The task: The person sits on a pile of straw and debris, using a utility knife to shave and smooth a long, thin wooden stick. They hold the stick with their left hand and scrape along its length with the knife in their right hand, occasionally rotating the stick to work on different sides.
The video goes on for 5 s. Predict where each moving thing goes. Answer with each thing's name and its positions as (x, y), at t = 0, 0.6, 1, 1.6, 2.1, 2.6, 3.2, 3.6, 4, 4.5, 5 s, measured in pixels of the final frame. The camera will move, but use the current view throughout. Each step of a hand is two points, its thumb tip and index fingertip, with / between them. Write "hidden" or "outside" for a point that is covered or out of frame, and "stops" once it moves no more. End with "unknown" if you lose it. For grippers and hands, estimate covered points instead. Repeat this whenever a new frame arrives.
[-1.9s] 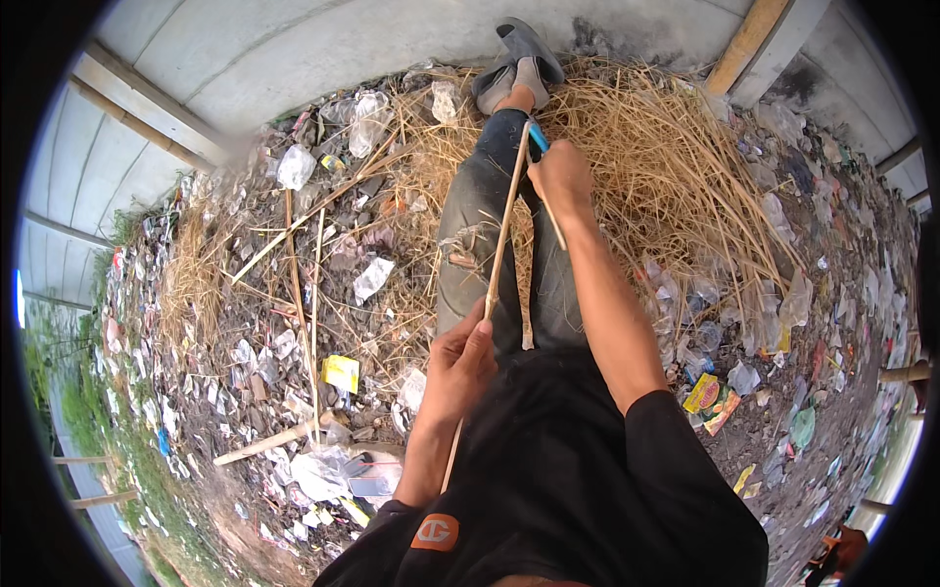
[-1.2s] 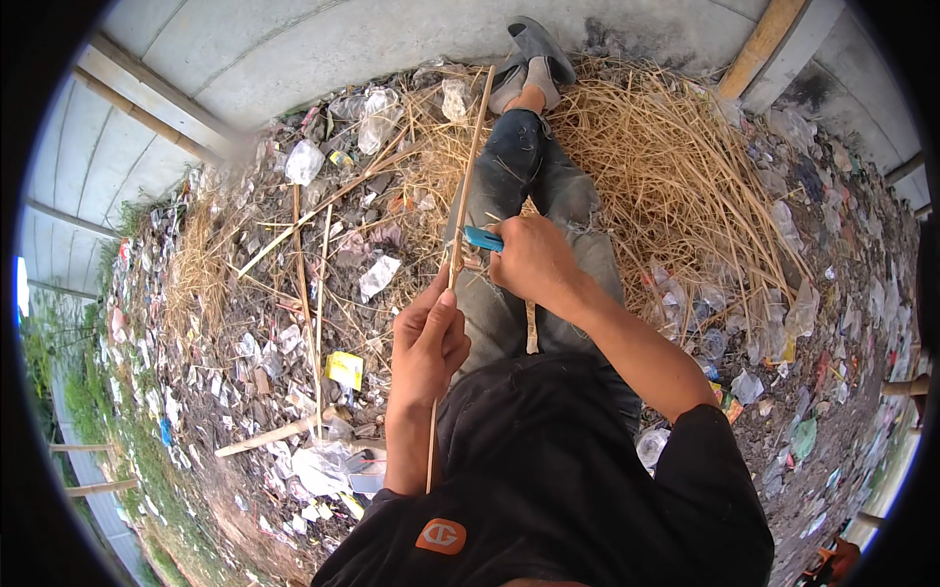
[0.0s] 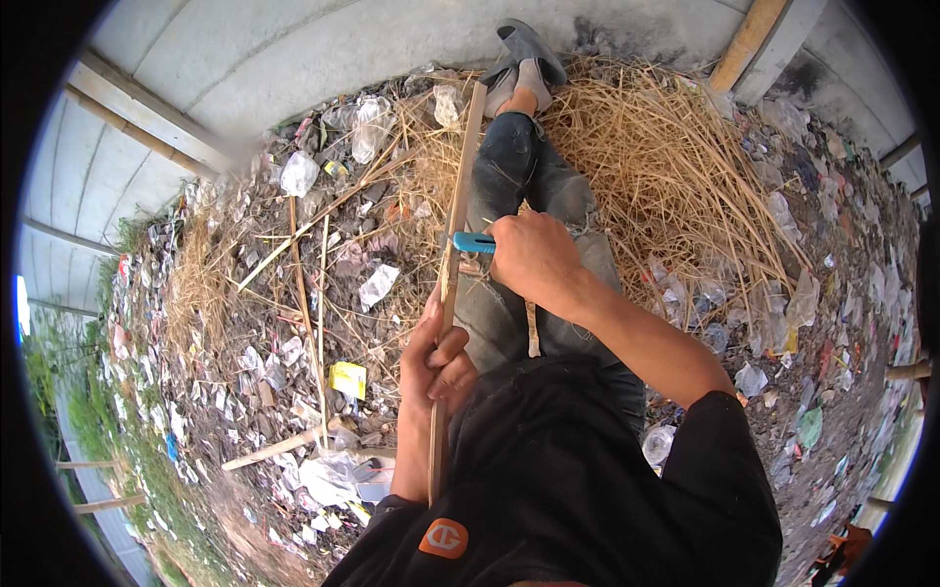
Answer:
long thin wooden stick: (448, 293) (543, 317) (455, 287) (440, 289) (440, 296) (457, 286) (457, 293) (506, 296) (452, 273) stops
blue utility knife: (476, 242) (573, 121) (539, 151) (481, 261) (464, 196) (547, 157) (485, 194) (592, 97) (552, 126) (540, 144) (479, 257)
left hand: (431, 310)/(445, 277) (500, 355)/(513, 320) (454, 311)/(458, 276) (442, 306)/(440, 274) (454, 314)/(448, 283) (471, 316)/(454, 275) (473, 317)/(459, 279) (499, 338)/(501, 296) (430, 308)/(460, 271) (433, 289)/(465, 258) (446, 265)/(463, 292)
right hand: (505, 248)/(503, 244) (578, 141)/(581, 144) (495, 156)/(502, 177) (480, 269)/(495, 270) (489, 202)/(495, 202) (551, 179)/(550, 170) (509, 203)/(510, 199) (571, 115)/(581, 120) (503, 129)/(505, 142) (483, 159)/(501, 185) (492, 266)/(494, 264)

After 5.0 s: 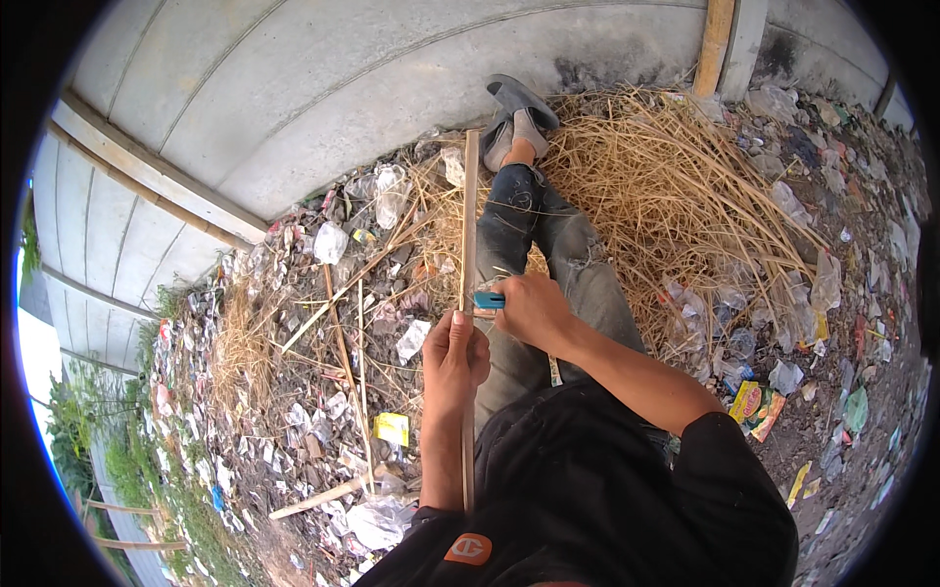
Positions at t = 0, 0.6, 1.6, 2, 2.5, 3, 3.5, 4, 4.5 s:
long thin wooden stick: (467, 311) (479, 319) (454, 309) (458, 315) (528, 344) (428, 305) (435, 306) (533, 329) (454, 306)
blue utility knife: (491, 301) (510, 195) (496, 277) (479, 297) (535, 132) (470, 272) (454, 266) (533, 129) (515, 216)
left hand: (458, 310)/(476, 331) (464, 324)/(500, 329) (442, 308)/(457, 288) (448, 314)/(453, 293) (504, 352)/(504, 324) (422, 297)/(428, 273) (431, 298)/(431, 277) (530, 350)/(525, 322) (459, 309)/(457, 291)
right hand: (503, 307)/(505, 305) (518, 201)/(516, 189) (499, 287)/(510, 278) (490, 294)/(495, 293) (551, 153)/(557, 149) (479, 276)/(489, 269) (463, 260)/(469, 258) (533, 156)/(536, 149) (526, 226)/(521, 215)

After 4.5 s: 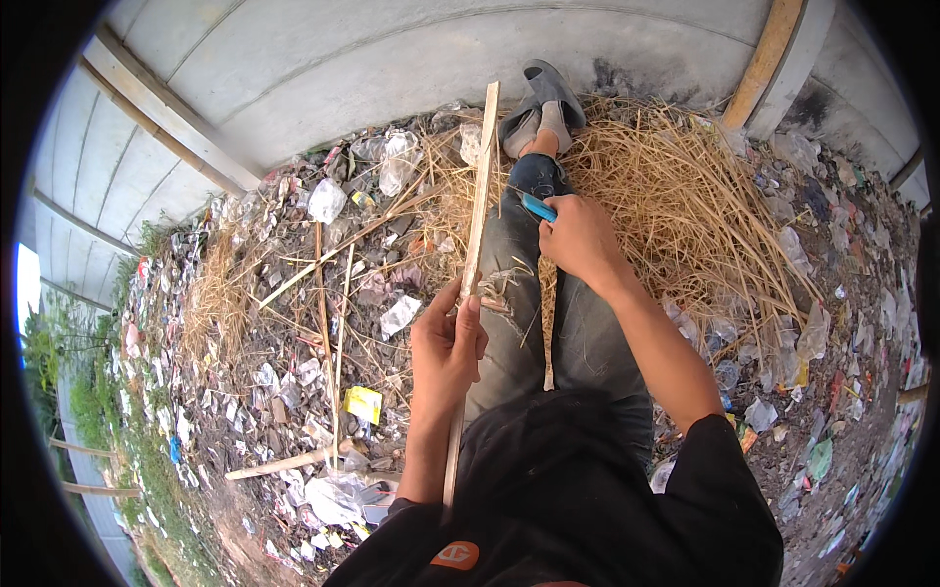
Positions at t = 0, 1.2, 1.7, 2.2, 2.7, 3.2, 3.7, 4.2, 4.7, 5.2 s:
long thin wooden stick: (467, 293) (485, 301) (557, 351) (475, 303) (529, 348) (461, 296) (558, 365) (465, 298) (505, 314) (470, 294)
blue utility knife: (540, 208) (513, 248) (606, 138) (503, 253) (598, 124) (488, 271) (583, 135) (517, 261) (554, 190) (494, 280)
left hand: (475, 298)/(471, 277) (495, 307)/(489, 290) (555, 368)/(558, 343) (482, 304)/(473, 282) (533, 374)/(528, 346) (454, 295)/(468, 273) (549, 385)/(549, 357) (476, 313)/(460, 288) (510, 326)/(493, 299) (478, 300)/(459, 273)
right hand: (551, 221)/(545, 209) (531, 246)/(522, 235) (601, 163)/(609, 165) (519, 260)/(513, 247) (596, 152)/(603, 148) (514, 276)/(507, 265) (589, 158)/(594, 158) (527, 267)/(522, 258) (561, 211)/(559, 201) (505, 282)/(508, 281)

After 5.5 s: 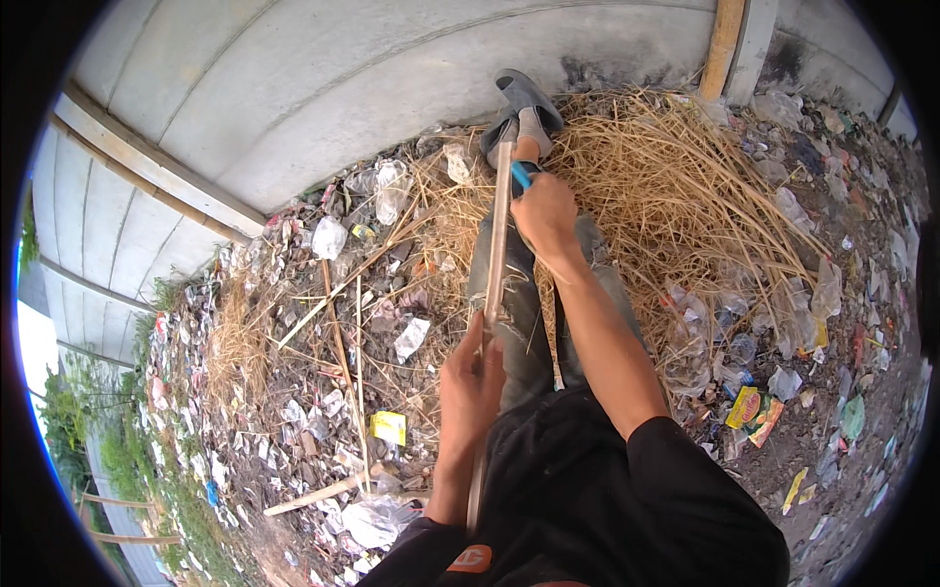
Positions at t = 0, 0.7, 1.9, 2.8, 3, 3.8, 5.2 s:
long thin wooden stick: (489, 330) (453, 316) (475, 346) (498, 348) (557, 365) (497, 344) (477, 394)
blue utility knife: (521, 176) (509, 233) (574, 139) (515, 193) (563, 144) (554, 233) (545, 316)
left hand: (498, 342)/(478, 317) (463, 335)/(443, 309) (472, 359)/(484, 332) (498, 355)/(486, 330) (546, 385)/(543, 348) (494, 337)/(504, 314) (467, 412)/(466, 401)
right hand: (520, 202)/(526, 196) (512, 248)/(511, 241) (560, 163)/(568, 162) (527, 209)/(530, 211) (573, 169)/(578, 168) (525, 241)/(535, 253) (542, 316)/(556, 331)

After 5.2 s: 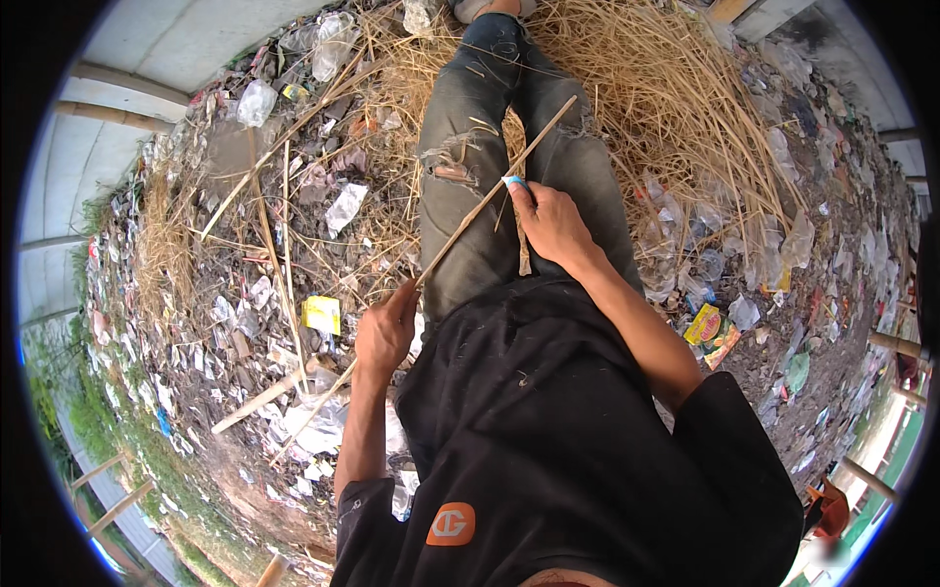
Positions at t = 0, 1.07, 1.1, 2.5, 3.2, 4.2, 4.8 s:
blue utility knife: (515, 183) (499, 195) (500, 195) (494, 199) (508, 190) (567, 156) (521, 164)
left hand: (414, 297)/(412, 283) (418, 289)/(416, 275) (419, 290)/(417, 277) (422, 283)/(418, 271) (425, 279)/(421, 264) stops
right hand: (514, 184)/(527, 204) (494, 197)/(509, 222) (494, 198)/(510, 222) (489, 199)/(511, 225) (482, 203)/(493, 184) (546, 176)/(555, 159) (516, 163)/(533, 188)

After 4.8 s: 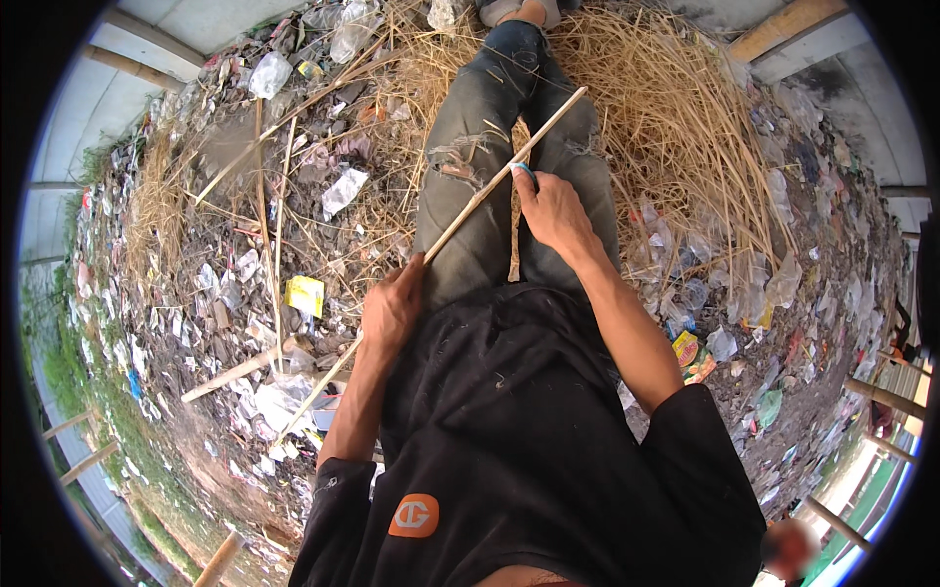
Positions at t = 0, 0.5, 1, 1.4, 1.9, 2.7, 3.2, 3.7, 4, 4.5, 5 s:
blue utility knife: (521, 172) (502, 191) (490, 199) (509, 179) (518, 189) (554, 146) (505, 191) (509, 211) (503, 188) (501, 191) (496, 199)
right hand: (517, 171)/(530, 197) (496, 187)/(512, 219) (488, 196)/(513, 231) (488, 189)/(511, 194) (503, 190)/(516, 209) (537, 149)/(551, 174) (499, 185)/(517, 213) (501, 186)/(517, 229) (496, 186)/(514, 218) (496, 188)/(517, 222) (490, 202)/(518, 235)

